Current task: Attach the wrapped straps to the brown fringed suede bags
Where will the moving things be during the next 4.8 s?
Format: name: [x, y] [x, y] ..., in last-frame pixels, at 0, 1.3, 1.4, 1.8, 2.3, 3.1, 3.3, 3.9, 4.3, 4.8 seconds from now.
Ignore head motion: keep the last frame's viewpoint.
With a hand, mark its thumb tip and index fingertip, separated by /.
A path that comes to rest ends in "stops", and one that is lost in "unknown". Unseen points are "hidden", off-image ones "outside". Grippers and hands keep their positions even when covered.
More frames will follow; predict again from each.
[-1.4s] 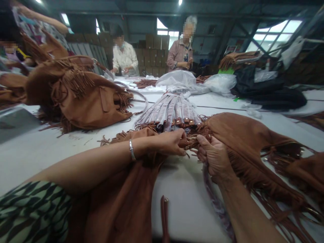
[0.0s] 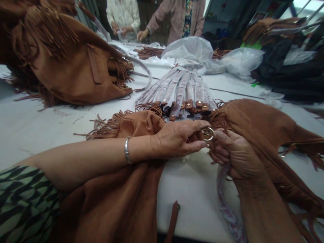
plastic-wrapped brown strap: [226, 206] [246, 227] [259, 236] outside outside outside outside outside [204, 145] [203, 144]
brown fringed suede bag: [122, 189] [115, 197] [114, 198] [114, 198] [114, 198] [107, 199] [105, 199] [110, 199] stops
left hand: [204, 143]/[211, 126] [200, 135]/[202, 125] [200, 135]/[201, 125] [199, 133]/[197, 125] [199, 136]/[198, 126] [193, 136]/[196, 134] [193, 137]/[196, 136] [195, 141]/[194, 138] [194, 139]/[194, 134] [194, 139]/[196, 133]
right hand: [215, 130]/[219, 137] [203, 152]/[206, 144] [205, 149]/[204, 143] [216, 144]/[213, 152] [197, 151]/[208, 165] [198, 157]/[204, 164] [196, 155]/[202, 164] [202, 151]/[209, 162] [202, 151]/[208, 156] [202, 149]/[207, 154]

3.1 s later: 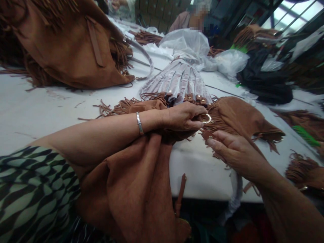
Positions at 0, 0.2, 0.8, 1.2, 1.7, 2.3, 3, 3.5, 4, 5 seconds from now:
plastic-wrapped brown strap: [236, 192] [237, 193] [243, 197] [206, 131] [206, 131] [206, 131] [205, 132] [207, 130] [208, 130] [207, 134]
left hand: [201, 124]/[202, 123] [201, 124]/[202, 124] [201, 128]/[200, 126] [200, 126]/[199, 123] [199, 127]/[200, 121] [200, 124]/[200, 118] [200, 128]/[200, 123] [201, 127]/[199, 120] [203, 128]/[198, 124] [200, 131]/[200, 127]
right hand: [205, 139]/[208, 145] [204, 138]/[207, 145] [206, 136]/[211, 144] [205, 136]/[209, 140] [205, 134]/[208, 139] [204, 135]/[206, 139] [205, 136]/[205, 140] [205, 134]/[206, 139] [206, 137]/[205, 140] [204, 137]/[203, 142]

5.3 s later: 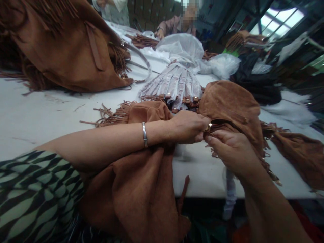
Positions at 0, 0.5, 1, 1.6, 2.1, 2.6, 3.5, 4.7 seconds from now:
plastic-wrapped brown strap: [230, 189] [226, 197] [219, 197] [225, 194] [230, 197] [227, 203] [247, 181] [232, 189]
left hand: [200, 132]/[201, 129] [204, 135]/[205, 128] [203, 136]/[206, 127] [206, 130]/[203, 126] [207, 131]/[203, 128] [206, 134]/[203, 132] [207, 138]/[206, 132] [205, 139]/[205, 132]
right hand: [206, 136]/[205, 143] [209, 134]/[207, 141] [207, 135]/[205, 142] [210, 133]/[208, 139] [213, 137]/[210, 140] [212, 138]/[209, 142] [214, 133]/[216, 143] [215, 129]/[216, 137]

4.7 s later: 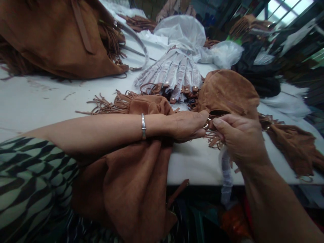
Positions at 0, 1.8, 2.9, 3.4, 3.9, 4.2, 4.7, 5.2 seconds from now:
plastic-wrapped brown strap: [226, 177] [191, 173] [257, 121] [201, 110] [201, 116] [201, 122] [230, 139] [200, 129]
brown fringed suede bag: [133, 167] [123, 143] hidden [135, 150] [135, 150] [135, 150] [135, 150] [133, 135]
left hand: [202, 130]/[202, 123] [195, 101]/[194, 100] unknown
right hand: [213, 120]/[213, 127] [198, 105]/[200, 111] [282, 126]/[245, 109] [200, 121]/[193, 126] [206, 115]/[208, 130] [205, 126]/[209, 136] [238, 140]/[218, 149] [198, 126]/[198, 134]

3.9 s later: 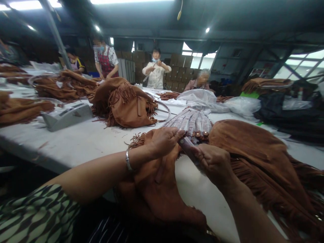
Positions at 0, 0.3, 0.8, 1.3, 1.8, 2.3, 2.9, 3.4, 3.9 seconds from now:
plastic-wrapped brown strap: [191, 150] [194, 155] [206, 163] [209, 168] [214, 168] [221, 182] [220, 169] [224, 175] [218, 175]
brown fringed suede bag: [152, 177] [152, 177] [152, 177] [152, 163] [165, 172] [169, 168] [167, 172] [165, 171] [167, 169]
left hand: [185, 131]/[176, 141] [182, 127]/[174, 136] [210, 149]/[194, 154] [202, 233]/[198, 223] [217, 162]/[213, 156] [213, 165]/[212, 161] [211, 173]/[209, 169] [208, 174]/[210, 169] [208, 167]/[210, 161]
right hand: [193, 149]/[201, 161] [199, 159]/[210, 171] [202, 161]/[200, 171] [206, 165]/[208, 174] [218, 165]/[221, 177] [226, 162]/[225, 172] [208, 159]/[213, 161] [207, 158]/[214, 163] [204, 150]/[212, 156]

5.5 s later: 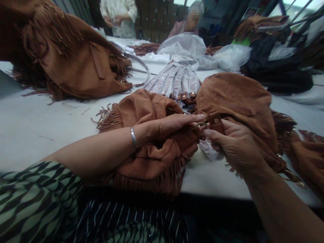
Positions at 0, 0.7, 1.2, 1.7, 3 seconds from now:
plastic-wrapped brown strap: [212, 151] [210, 146] [214, 141] [217, 135] [203, 128]
right hand: [202, 130]/[205, 130] [198, 126]/[198, 124] unknown

